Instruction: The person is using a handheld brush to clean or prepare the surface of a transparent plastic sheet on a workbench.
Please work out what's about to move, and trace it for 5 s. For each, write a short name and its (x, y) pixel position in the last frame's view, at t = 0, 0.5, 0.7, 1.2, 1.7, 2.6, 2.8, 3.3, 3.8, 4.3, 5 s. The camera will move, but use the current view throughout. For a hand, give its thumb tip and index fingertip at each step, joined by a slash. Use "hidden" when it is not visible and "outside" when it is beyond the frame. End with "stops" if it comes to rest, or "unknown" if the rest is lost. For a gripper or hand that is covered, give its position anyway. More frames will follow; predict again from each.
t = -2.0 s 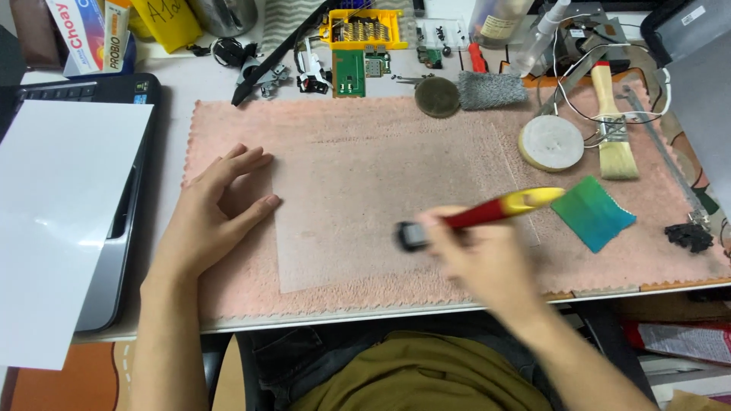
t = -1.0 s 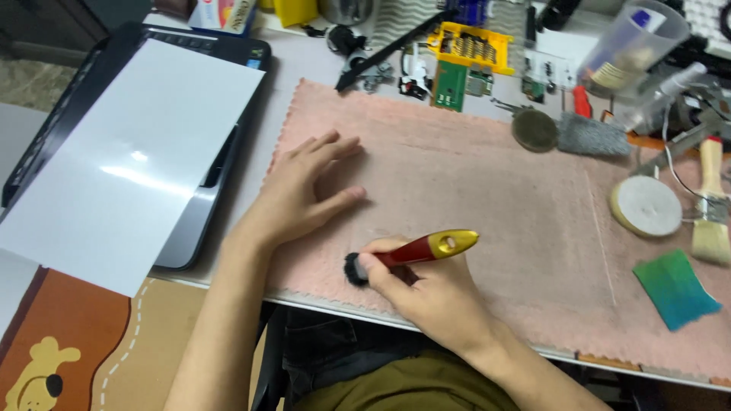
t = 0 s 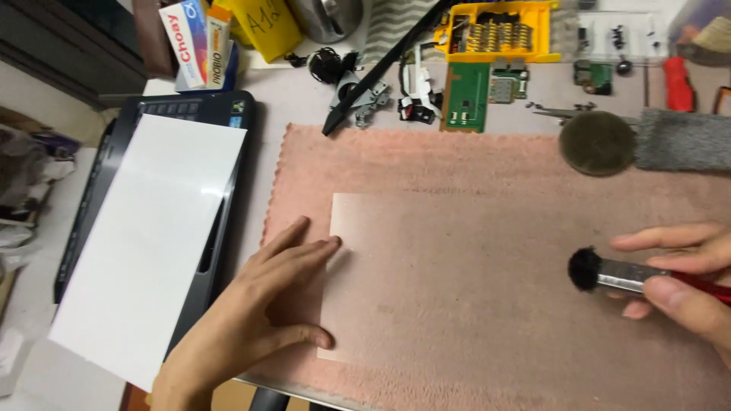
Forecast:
red and yellow brush with black bristles: (706, 288) (427, 222) (378, 217) (396, 205) (390, 203) (446, 193) (436, 204) (469, 203) (473, 203) (500, 211) (529, 213)
left hand: (330, 348)/(336, 245) (300, 261)/(316, 233) (272, 200)/(290, 195) (270, 184)/(278, 163) (282, 188)/(280, 164) (289, 192)/(299, 175) (291, 194)/(303, 181) (291, 198)/(305, 186) (292, 200)/(308, 189) (319, 212)/(319, 195) (322, 213)/(324, 197)
right hand: (653, 274)/(643, 270) (364, 221)/(353, 207) (331, 216)/(321, 205) (343, 218)/(332, 217) (344, 211)/(334, 209) (387, 219)/(379, 220) (384, 222)/(376, 221) (409, 225)/(398, 224) (414, 219)/(410, 218) (431, 229)/(429, 225) (456, 234)/(452, 227)

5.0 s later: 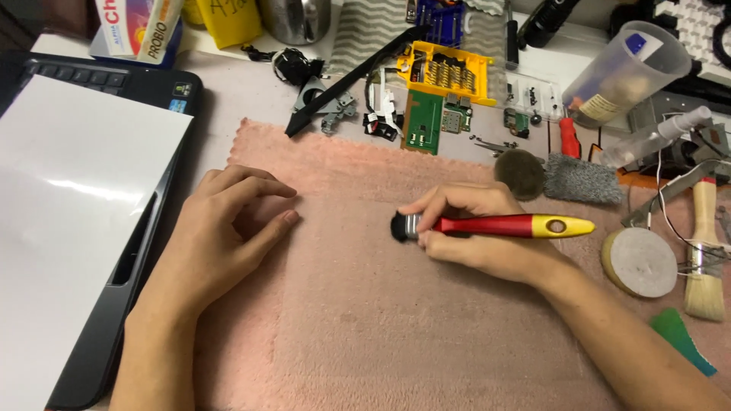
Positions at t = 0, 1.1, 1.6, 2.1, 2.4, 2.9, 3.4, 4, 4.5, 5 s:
red and yellow brush with black bristles: (492, 226) (527, 233) (569, 223) (582, 217) (602, 216) (603, 215) (615, 229) (649, 218) (653, 244) (682, 260)
right hand: (426, 243)/(425, 236) (463, 246)/(458, 238) (496, 249)/(490, 240) (507, 242)/(501, 232) (525, 250)/(518, 240) (526, 240)/(523, 228) (537, 251)/(531, 238) (561, 241)/(562, 230) (569, 260)/(564, 250) (594, 284)/(584, 277)

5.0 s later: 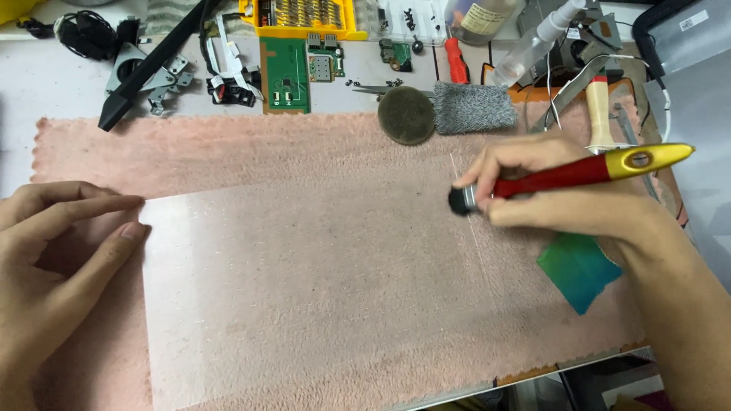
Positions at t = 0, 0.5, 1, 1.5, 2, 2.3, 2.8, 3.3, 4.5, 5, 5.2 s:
red and yellow brush with black bristles: (568, 175) (532, 173) (505, 195) (512, 175) (486, 172) (482, 183) (446, 178) (416, 205) (367, 214) (371, 206) (342, 196)
right hand: (493, 219)/(482, 213) (461, 209)/(453, 203) (440, 231)/(432, 227) (442, 228)/(433, 222) (417, 217)/(405, 209) (415, 231)/(403, 229) (377, 218)/(369, 213) (351, 238)/(342, 233) (304, 246)/(298, 243) (306, 259)/(299, 255) (275, 239)/(269, 234)

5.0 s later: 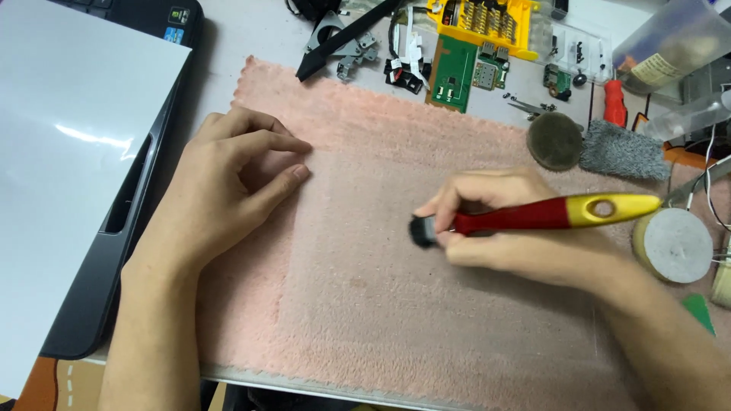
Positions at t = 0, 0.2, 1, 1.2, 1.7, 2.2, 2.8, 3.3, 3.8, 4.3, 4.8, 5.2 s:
red and yellow brush with black bristles: (532, 216) (502, 199) (457, 189) (464, 194) (416, 170) (403, 215) (399, 231) (405, 253) (424, 236) (420, 257) (476, 252) (500, 259)
left hand: (305, 174)/(309, 152) (305, 174)/(310, 151) (305, 172)/(313, 153) (294, 160)/(312, 153) (286, 148)/(309, 148) (282, 145)/(308, 145) (286, 154)/(297, 151) (294, 160)/(295, 153) (309, 169)/(299, 155) stops
right hand: (444, 245)/(441, 239) (420, 218)/(418, 212) (395, 210)/(387, 208) (397, 229)/(399, 232) (369, 206)/(370, 209) (336, 218)/(337, 220) (319, 233)/(323, 232) (315, 269)/(319, 269) (337, 241)/(342, 240) (345, 256)/(345, 254) (384, 257)/(390, 262) (395, 260)/(401, 266)

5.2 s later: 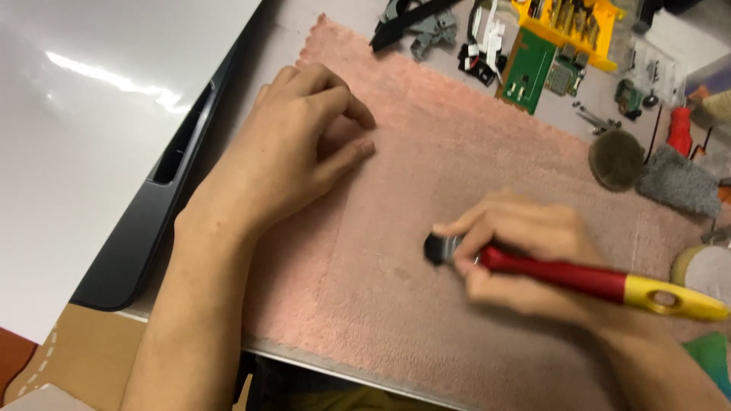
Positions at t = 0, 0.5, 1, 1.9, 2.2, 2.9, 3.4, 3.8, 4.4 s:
red and yellow brush with black bristles: (576, 279) (561, 267) (568, 295) (638, 296) (631, 312) (632, 318) (684, 325) (688, 324) (688, 339)
left hand: (369, 151)/(365, 130) (370, 150)/(370, 129) (375, 151)/(376, 129) (449, 245)/(446, 240) outside/(550, 393) outside/(564, 393) outside/(576, 390) outside/(579, 390) outside/(583, 372)
right hand: (452, 261)/(459, 268) (461, 247)/(463, 246) (481, 268)/(478, 268) (524, 280)/(527, 281) (526, 290)/(532, 291) (547, 291)/(550, 293) (575, 298)/(579, 297) (590, 299)/(592, 298) (588, 304)/(591, 302)

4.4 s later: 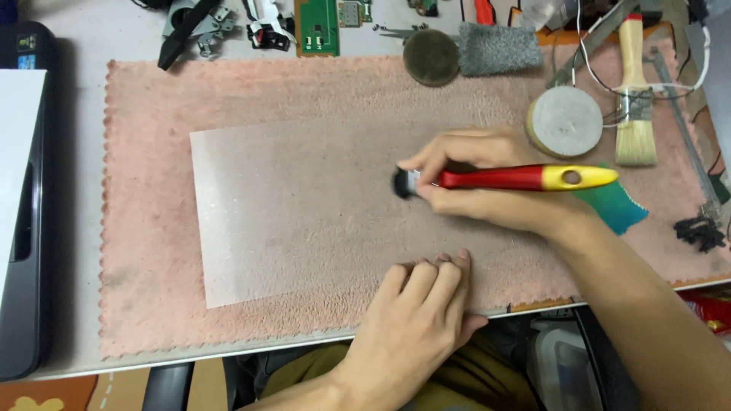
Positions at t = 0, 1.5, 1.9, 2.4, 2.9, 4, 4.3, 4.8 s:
red and yellow brush with black bristles: (505, 178) (573, 167) (602, 179) (608, 171) (574, 198) (505, 175) (518, 179) (460, 191)
left hand: (486, 316)/(465, 250) (487, 317)/(466, 255) (487, 316)/(464, 251) (487, 324)/(469, 252) (476, 317)/(470, 252) (468, 300)/(469, 253) (461, 294)/(471, 253) (458, 294)/(470, 256)
right hand: (424, 189)/(423, 187) (483, 187)/(477, 182) (502, 198)/(503, 197) (512, 198)/(503, 192) (487, 211)/(482, 209) (432, 198)/(429, 196) (436, 206)/(434, 212) (386, 206)/(391, 212)

